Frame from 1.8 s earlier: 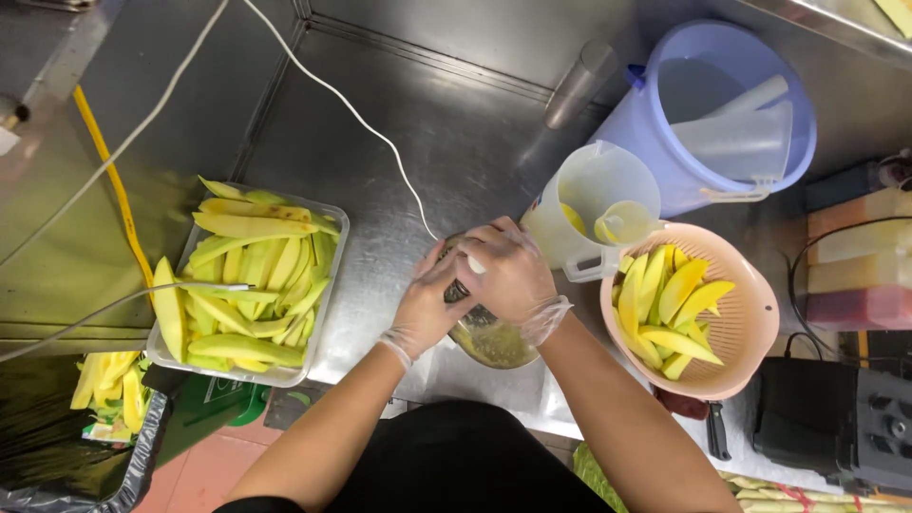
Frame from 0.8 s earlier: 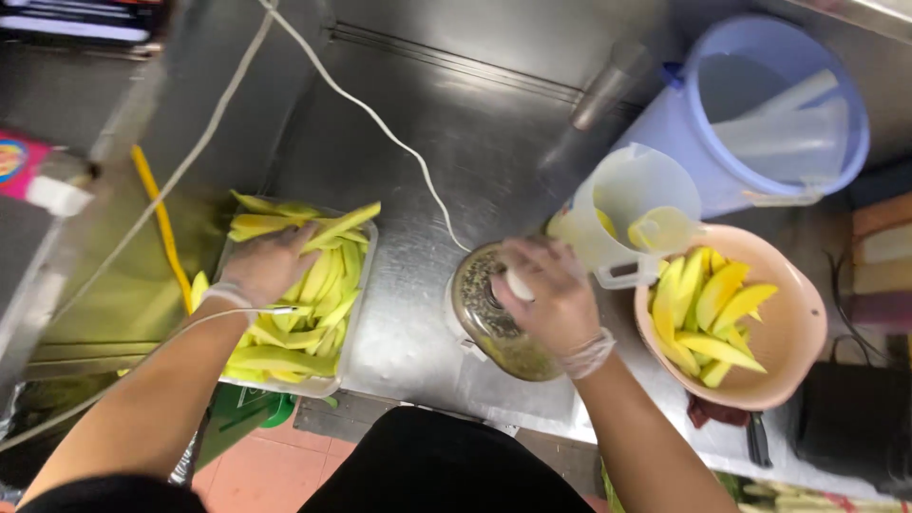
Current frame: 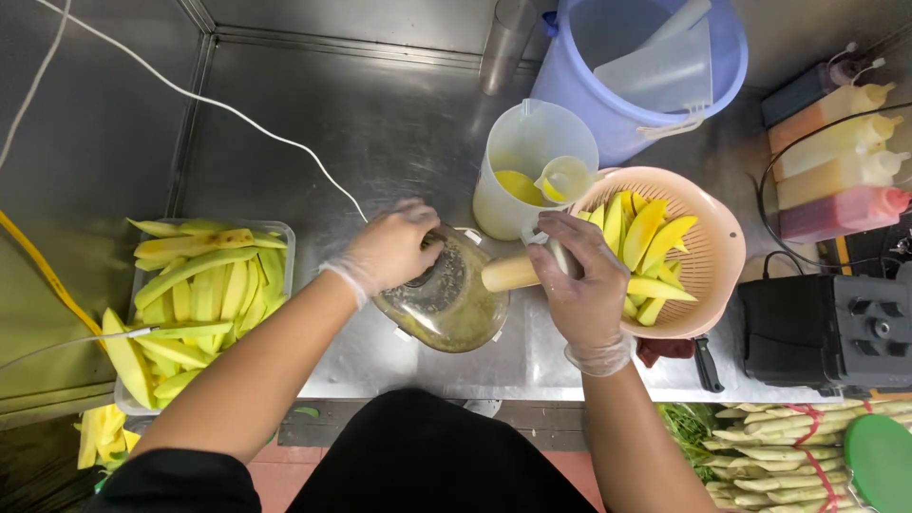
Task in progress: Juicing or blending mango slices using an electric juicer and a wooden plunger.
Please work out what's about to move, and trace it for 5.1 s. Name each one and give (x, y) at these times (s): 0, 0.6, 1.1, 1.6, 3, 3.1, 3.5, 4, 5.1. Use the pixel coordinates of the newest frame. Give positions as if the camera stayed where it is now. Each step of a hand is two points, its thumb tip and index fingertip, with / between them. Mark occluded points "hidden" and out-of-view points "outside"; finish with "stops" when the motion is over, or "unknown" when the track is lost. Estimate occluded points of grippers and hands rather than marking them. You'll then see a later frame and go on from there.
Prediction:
wooden plunger with white knob: (527, 266) (504, 270) (393, 280) (384, 282) (493, 268) (496, 265) (493, 262) (484, 257) (492, 256)
brown-spotted yellow mango slice: (194, 244) (194, 244) (194, 244) (201, 255) (405, 250) (418, 254) (407, 258) (426, 264) (413, 268)
left hand: (438, 251)/(438, 238) (472, 284)/(460, 230) (329, 318)/(312, 274) (236, 250)/(242, 227) (414, 253)/(424, 215) (431, 269)/(438, 233) (421, 224)/(431, 217) (440, 248)/(443, 237) (432, 259)/(435, 255)
right hand: (532, 250)/(543, 225) (506, 250)/(516, 227) (378, 278)/(379, 258) (367, 281)/(364, 264) (496, 254)/(509, 227) (499, 256)/(512, 228) (498, 253)/(512, 224) (488, 243)/(503, 216) (502, 241)/(515, 216)

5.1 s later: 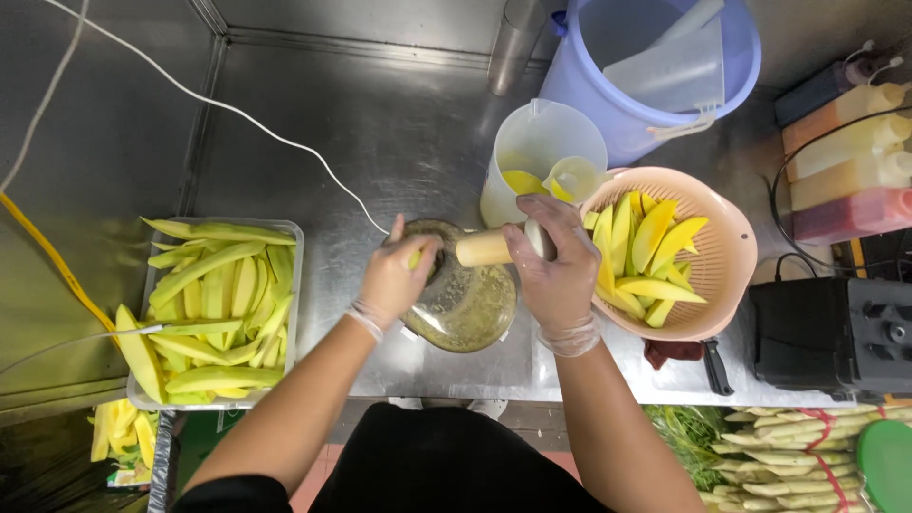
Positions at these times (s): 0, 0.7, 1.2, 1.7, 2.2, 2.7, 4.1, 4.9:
wooden plunger with white knob: (499, 247) (502, 250) (501, 257) (500, 256) (507, 256) (513, 257) (391, 244) (450, 286)
curved green mango slice: (202, 265) (202, 265) (202, 265) (202, 265) (202, 265) (202, 265) (215, 219) (357, 288)
left hand: (439, 248)/(442, 244) (415, 274)/(406, 250) (431, 271)/(432, 252) (408, 270)/(429, 263) (413, 271)/(425, 261) (409, 267)/(419, 268) (201, 232)/(200, 218) (346, 304)/(354, 286)
right hand: (509, 231)/(523, 206) (511, 237)/(527, 211) (508, 242)/(525, 217) (511, 244)/(526, 217) (520, 242)/(535, 217) (527, 245)/(541, 221) (379, 233)/(373, 219) (431, 290)/(425, 264)

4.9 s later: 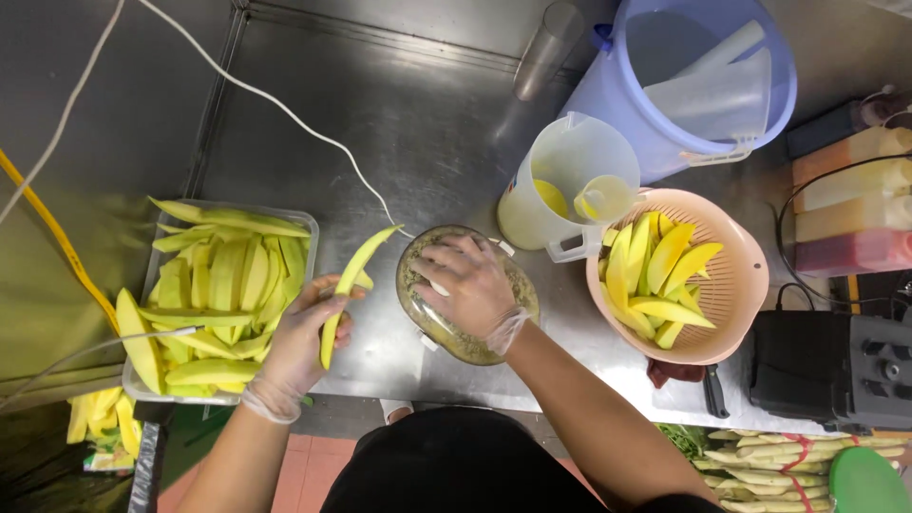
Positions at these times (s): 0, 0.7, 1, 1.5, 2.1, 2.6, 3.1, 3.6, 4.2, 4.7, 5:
wooden plunger with white knob: (439, 284) (517, 253) (547, 259) (550, 260) (553, 252) (549, 249) (484, 243) (399, 241) (395, 254) (427, 264) (481, 256)
curved green mango slice: (346, 282) (451, 268) (431, 258) (459, 255) hidden hidden hidden hidden hidden hidden hidden
wide pointed mango slice: (138, 339) (138, 339) (138, 339) (138, 339) (138, 339) (138, 339) (138, 339) (112, 335) (117, 320) (302, 264) (386, 248)
left hand: (333, 297)/(342, 279) (409, 268)/(428, 247) (398, 261)/(395, 259) (448, 258)/(445, 248) (459, 240)/(454, 237) (475, 234)/(474, 217) (459, 289)/(442, 240) (194, 335)/(151, 335) (166, 330)/(151, 335) (308, 283)/(321, 256) (388, 275)/(380, 235)
right hand: (420, 286)/(415, 260) (517, 239)/(539, 202) (550, 245)/(571, 211) (552, 249)/(572, 215) (555, 241)/(575, 210) (554, 235)/(572, 202) (486, 221)/(498, 194) (381, 244)/(372, 221) (379, 245)/(372, 227) (416, 260)/(415, 246) (453, 257)/(462, 232)

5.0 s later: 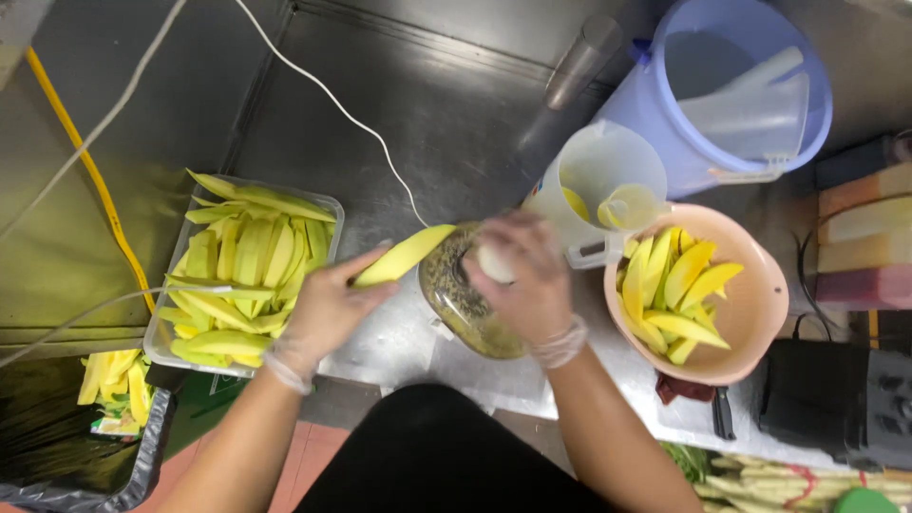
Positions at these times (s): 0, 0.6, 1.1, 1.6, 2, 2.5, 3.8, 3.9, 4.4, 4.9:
wooden plunger with white knob: (492, 264) (578, 267) (564, 244) (453, 249) (426, 258) (420, 261) (646, 255) (645, 254) (622, 259) (495, 262)
narrow green mango slice: (221, 288) (221, 288) (221, 288) (210, 316) (203, 337) (211, 323) (504, 217) (516, 232) hidden hidden
left hand: (396, 280)/(388, 239) (508, 241)/(500, 236) (514, 271)/(502, 208) (307, 331)/(297, 316) (219, 308)/(209, 326) (233, 302)/(202, 311) (508, 222)/(509, 211) (513, 221)/(506, 216) (531, 244)/(516, 196) (398, 294)/(390, 250)
right hand: (464, 264)/(474, 239) (574, 251)/(599, 230) (562, 231)/(585, 210) (440, 238)/(434, 224) (406, 252)/(397, 244) (403, 260)/(399, 253) (644, 241)/(666, 221) (642, 242)/(663, 221) (618, 242)/(639, 222) (482, 245)/(484, 228)

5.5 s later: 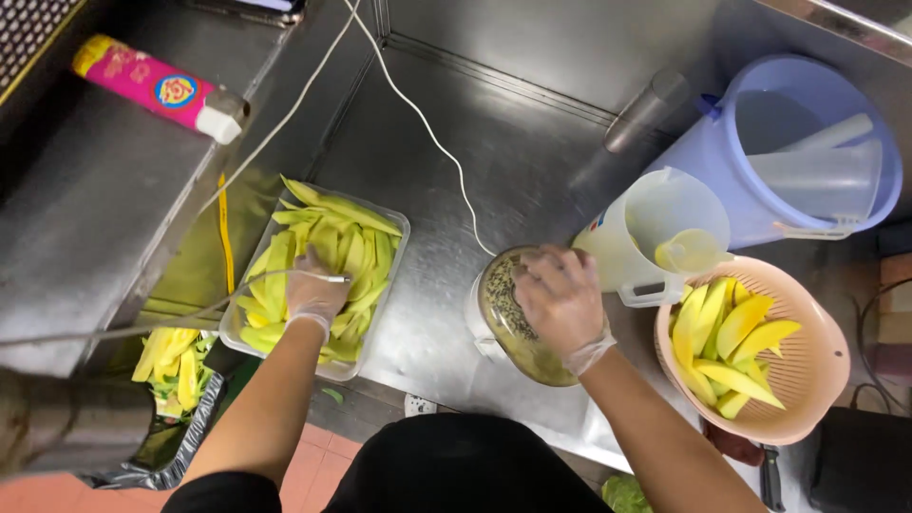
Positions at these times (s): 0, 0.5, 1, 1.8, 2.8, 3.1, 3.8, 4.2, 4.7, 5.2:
wooden plunger with white knob: (530, 285) (532, 292) (542, 306) (658, 345) (571, 277) (570, 270) (543, 282) (540, 288) (614, 270) (549, 305)
thick yellow mango slice: (326, 245) (322, 243) (325, 258) (539, 276) (471, 303) (457, 267) (484, 311) (484, 318) (489, 271) (480, 282)
left hand: (351, 268)/(323, 241) (322, 254)/(299, 233) (328, 245)/(327, 231) (539, 289)/(536, 256) (491, 276)/(485, 271) (464, 228)/(459, 231) (511, 284)/(510, 281) (510, 296)/(512, 279) (498, 239)/(494, 242) (423, 219)/(455, 249)
right hand: (524, 274)/(523, 267) (526, 285)/(522, 277) (531, 301)/(530, 278) (659, 336)/(685, 313) (564, 260)/(573, 240) (562, 256)/(572, 239) (534, 278)/(537, 267) (535, 282)/(537, 270) (596, 274)/(601, 252) (538, 301)/(540, 294)

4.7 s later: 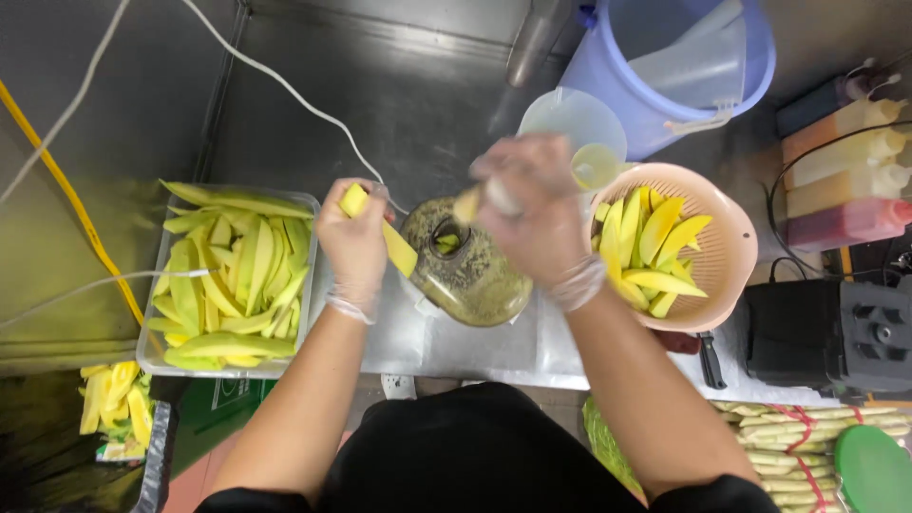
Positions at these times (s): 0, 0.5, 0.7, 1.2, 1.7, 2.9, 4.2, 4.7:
wooden plunger with white knob: (486, 200) (453, 251) (453, 255) (526, 222) (602, 269) (585, 269) (432, 250) (442, 252)
thick yellow mango slice: (379, 228) (365, 241) (367, 232) (431, 191) hidden hidden hidden hidden
pair of yellow-green mango slices: (185, 282) (185, 282) (185, 282) (185, 282) (185, 282) (185, 282) (222, 302) (282, 238)
left hand: (386, 193)/(383, 197) (288, 186)/(333, 212) (294, 178)/(337, 204) (388, 133)/(415, 166) (500, 239)/(512, 223) (408, 236)/(412, 235) (243, 286)/(206, 289) (284, 234)/(278, 211)
right hand: (471, 208)/(466, 183) (441, 248)/(441, 241) (445, 253)/(442, 242) (505, 232)/(517, 193) (605, 260)/(625, 233) (592, 254)/(606, 231) (417, 244)/(414, 230) (427, 253)/(426, 230)

